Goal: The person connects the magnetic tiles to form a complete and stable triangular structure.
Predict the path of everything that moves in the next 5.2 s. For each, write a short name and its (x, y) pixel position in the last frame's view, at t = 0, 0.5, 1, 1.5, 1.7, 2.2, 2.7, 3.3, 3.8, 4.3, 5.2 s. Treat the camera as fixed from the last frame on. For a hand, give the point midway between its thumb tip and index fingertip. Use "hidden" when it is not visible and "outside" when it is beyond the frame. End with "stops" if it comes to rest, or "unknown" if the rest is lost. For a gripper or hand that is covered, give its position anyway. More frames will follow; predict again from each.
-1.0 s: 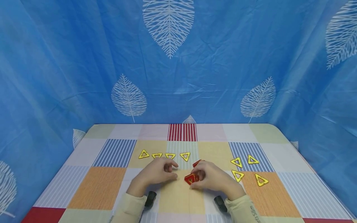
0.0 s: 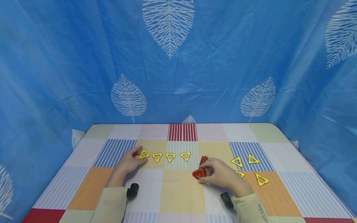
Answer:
yellow triangular magnetic tile: (144, 155) (144, 155) (170, 164) (190, 186) (190, 189) (190, 194) stops
yellow triangular magnetic tile: (253, 160) (253, 160) (253, 160) (253, 160) (253, 160) (253, 160) (253, 159) (249, 154) (222, 163) (203, 185) (194, 190)
left hand: (145, 154) (145, 156) (173, 165) (193, 189) (193, 192) (189, 197) (189, 196) (189, 195) (190, 195) (190, 194) (188, 190)
right hand: (199, 176) (200, 176) (200, 175) (221, 164) (234, 159) (253, 160) (258, 161) (254, 157) (225, 164) (206, 184) (195, 193)

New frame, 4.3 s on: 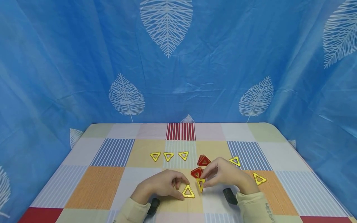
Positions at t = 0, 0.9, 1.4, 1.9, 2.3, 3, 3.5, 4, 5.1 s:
yellow triangular magnetic tile: (201, 184) (191, 189) (192, 190) (193, 190) (193, 190) (191, 187) stops
yellow triangular magnetic tile: (156, 156) (156, 156) (156, 156) (156, 157) (156, 157) (175, 172) (183, 185) (185, 187) (185, 188)
left hand: (188, 193) (186, 190) (156, 156) (154, 156) (154, 157) (176, 170) (184, 184) (187, 188) (187, 190)
right hand: (204, 183) (193, 192) (194, 193) (195, 193) (194, 193) (193, 190) (192, 190) (191, 189) (194, 194)

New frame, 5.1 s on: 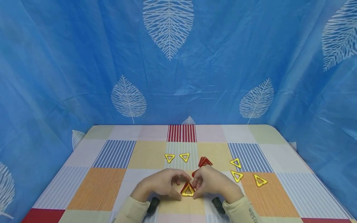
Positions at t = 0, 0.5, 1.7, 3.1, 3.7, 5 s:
yellow triangular magnetic tile: (236, 163) (236, 163) (236, 163) (234, 159) (204, 174) (189, 188)
right hand: (195, 195) (198, 189) (240, 166) (238, 160) (208, 173) (187, 191)

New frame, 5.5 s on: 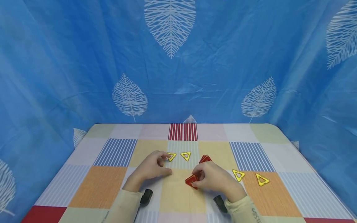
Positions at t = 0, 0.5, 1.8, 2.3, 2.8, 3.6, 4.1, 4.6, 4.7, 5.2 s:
yellow triangular magnetic tile: (192, 181) (195, 176) (196, 173) stops
yellow triangular magnetic tile: (192, 181) (195, 176) (197, 174) (197, 174) (197, 174) (197, 174) (197, 174) (197, 174) (197, 174) hidden
yellow triangular magnetic tile: (191, 181) (194, 176) (197, 174) (197, 174) (197, 174) (197, 174) (197, 174) (197, 174) (197, 174) hidden
yellow triangular magnetic tile: (194, 181) (197, 177) (200, 174) (200, 174) (200, 174) (200, 174) (200, 174) hidden hidden hidden
yellow triangular magnetic tile: (171, 157) (170, 156) (185, 193) (183, 193) (184, 193) (184, 193) (185, 192) stops
yellow triangular magnetic tile: (238, 175) (238, 175) (238, 175) (238, 175) (238, 176) (234, 174) (216, 177) (200, 187) (199, 189) (193, 190)
left hand: (173, 165) (172, 158) (185, 196) (183, 193) (183, 194) (183, 194) (184, 192) (187, 192) stops
right hand: (193, 182) (196, 177) (205, 168) (235, 172) (242, 177) (238, 176) (221, 177) (204, 188) (203, 189) (195, 192)

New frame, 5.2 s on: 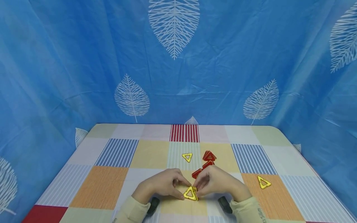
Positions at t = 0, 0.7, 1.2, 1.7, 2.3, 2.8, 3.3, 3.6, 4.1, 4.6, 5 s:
yellow triangular magnetic tile: (195, 192) (193, 192) (194, 192) (194, 192) (193, 190) (193, 189) (192, 188) (192, 189) (193, 190) (187, 189) (187, 190)
yellow triangular magnetic tile: (187, 157) (187, 157) (188, 157) (188, 158) (184, 165) (187, 188) (187, 188) (188, 189) (188, 190) (185, 191) (185, 192)
left hand: (189, 194) (187, 166) (187, 157) (186, 158) (185, 164) (188, 188) (189, 190) (189, 189) (190, 191) (188, 192) (187, 192)
right hand: (197, 194) (195, 195) (195, 195) (196, 195) (195, 194) (195, 194) (193, 191) (195, 189) (241, 173) (265, 183) (262, 185)

